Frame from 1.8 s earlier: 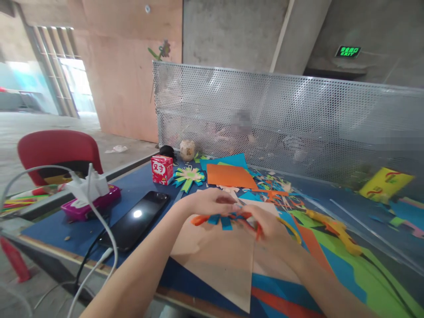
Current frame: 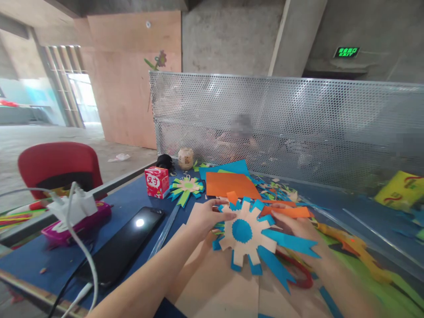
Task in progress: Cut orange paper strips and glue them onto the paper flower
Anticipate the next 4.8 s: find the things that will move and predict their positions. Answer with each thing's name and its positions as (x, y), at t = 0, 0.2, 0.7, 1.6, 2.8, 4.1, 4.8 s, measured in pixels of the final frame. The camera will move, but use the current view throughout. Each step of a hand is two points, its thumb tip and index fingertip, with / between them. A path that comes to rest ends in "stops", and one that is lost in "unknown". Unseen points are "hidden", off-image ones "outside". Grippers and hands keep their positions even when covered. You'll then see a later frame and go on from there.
blue and beige paper flower: (242, 231) (242, 232) (241, 233) (244, 240) (252, 263) (253, 252) (253, 254)
orange paper strip: (288, 212) (288, 213) (285, 215) (285, 217) (282, 211) (281, 212) (279, 213)
left hand: (237, 215)/(227, 204) (237, 215)/(228, 205) (239, 215)/(229, 206) (240, 221)/(234, 217) (251, 237)/(242, 231) (191, 197)/(190, 192) (190, 197)/(189, 192)
right hand: (273, 209)/(274, 205) (273, 210)/(271, 207) (270, 215)/(266, 210) (273, 220)/(266, 213) (270, 217)/(266, 224) (266, 226)/(261, 222) (265, 228)/(263, 230)

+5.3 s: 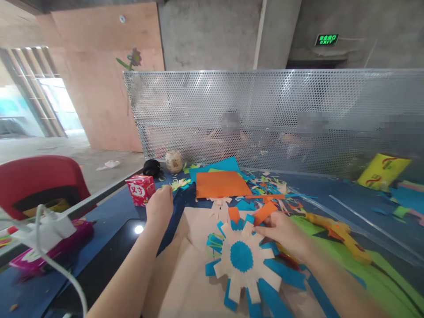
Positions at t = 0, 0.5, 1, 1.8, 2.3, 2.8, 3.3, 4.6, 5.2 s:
green and beige paper flower: (179, 185) (194, 204) (189, 204) (186, 201) (186, 202) (185, 206) stops
orange paper strip: (265, 212) (265, 211) (265, 212) (265, 212) (266, 209) (267, 208) (266, 204) (260, 210) (256, 211)
left hand: (171, 190)/(172, 192) (198, 197)/(193, 201) (196, 208)/(185, 188) (193, 207)/(179, 180) (189, 208)/(180, 182) (229, 218)/(228, 213) (238, 231)/(236, 223) (238, 241)/(237, 224) (244, 241)/(239, 224)
right hand: (251, 228)/(250, 229) (252, 227)/(248, 224) (253, 230)/(248, 226) (252, 227)/(249, 222) (253, 226)/(250, 222) (253, 223)/(250, 220) (258, 210)/(255, 213) (249, 229)/(246, 216) (250, 224)/(245, 219)

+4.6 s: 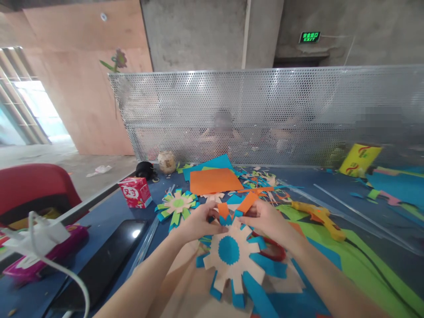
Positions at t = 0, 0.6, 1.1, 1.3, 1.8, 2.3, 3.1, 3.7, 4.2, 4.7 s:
orange paper strip: (248, 201) (244, 203) (244, 204) (245, 204) (244, 202) (243, 202) (240, 201) stops
left hand: (229, 231)/(227, 216) (233, 231)/(230, 216) (234, 229)/(231, 213) (234, 230)/(230, 215) (236, 235)/(235, 220) (235, 234)/(233, 221) (235, 234)/(233, 222) (237, 236)/(233, 223) stops
right hand: (238, 219)/(235, 208) (238, 214)/(234, 211) (241, 204)/(240, 207) (241, 205)/(244, 199) (243, 204)/(249, 192) (240, 210)/(242, 196) (238, 219)/(238, 211) stops

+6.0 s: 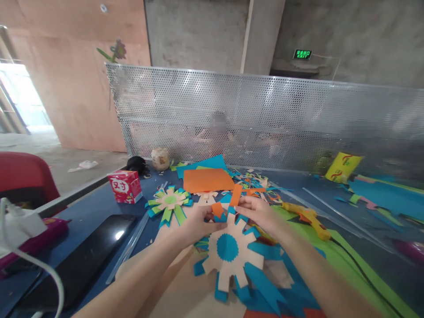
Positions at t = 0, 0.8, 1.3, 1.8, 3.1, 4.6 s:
orange paper strip: (235, 196) (234, 196) (233, 194) (236, 202) (209, 205) (205, 199)
yellow hot glue gun: (307, 216) (307, 216) (307, 216) (307, 216) (258, 190) (240, 198)
left hand: (229, 225)/(226, 223) (228, 225)/(225, 226) (229, 226)/(225, 225) (223, 214)/(219, 200) (211, 203)/(210, 208) (207, 202)/(207, 206)
right hand: (233, 208)/(233, 207) (235, 205)/(236, 204) (233, 204)/(233, 205) (235, 203)/(237, 202) (260, 197)/(271, 186) (250, 206)/(253, 195)

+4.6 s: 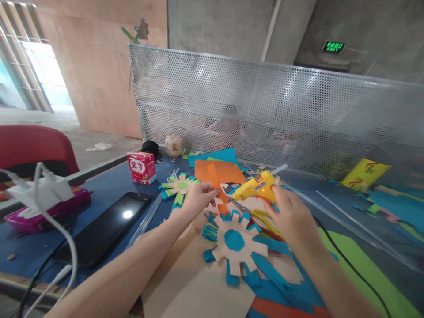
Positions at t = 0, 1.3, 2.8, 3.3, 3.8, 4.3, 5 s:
blue and beige paper flower: (234, 241) (234, 241) (231, 241) (241, 235) (243, 215) (242, 227) (243, 233)
orange paper strip: (218, 187) (220, 191) (216, 190) (220, 175) (224, 202) (227, 201) (228, 185)
yellow hot glue gun: (258, 188) (314, 209) (324, 216) stops
left hand: (219, 190)/(219, 194) (220, 189)/(220, 194) (213, 185)/(214, 186) (228, 184)/(228, 183) (232, 194)/(233, 186) (234, 196)/(233, 189) (234, 197)/(229, 191)
right hand: (265, 198)/(269, 188) (316, 204)/(318, 206) (241, 220)/(244, 193) (260, 216)/(264, 188) (264, 210)/(262, 205) (259, 211)/(265, 188) (256, 209)/(262, 186)

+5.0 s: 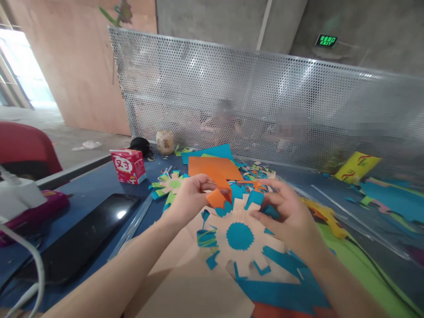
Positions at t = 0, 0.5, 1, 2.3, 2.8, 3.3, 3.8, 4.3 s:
blue and beige paper flower: (240, 236) (241, 234) (242, 235) (261, 207) (266, 201) (262, 207) (258, 208) (246, 235)
orange paper strip: (222, 184) (216, 169) (216, 171) (234, 244) (249, 245) (239, 245) (243, 203) (235, 158)
left hand: (230, 196)/(224, 190) (229, 195)/(223, 190) (229, 191)/(224, 191) (232, 220)/(257, 212) (239, 241)/(281, 231) (240, 250)/(259, 215) (227, 183)/(234, 175) (228, 186)/(229, 171)
right hand: (253, 208)/(259, 184) (255, 209)/(259, 184) (255, 209)/(259, 184) (287, 237)/(275, 232) unknown

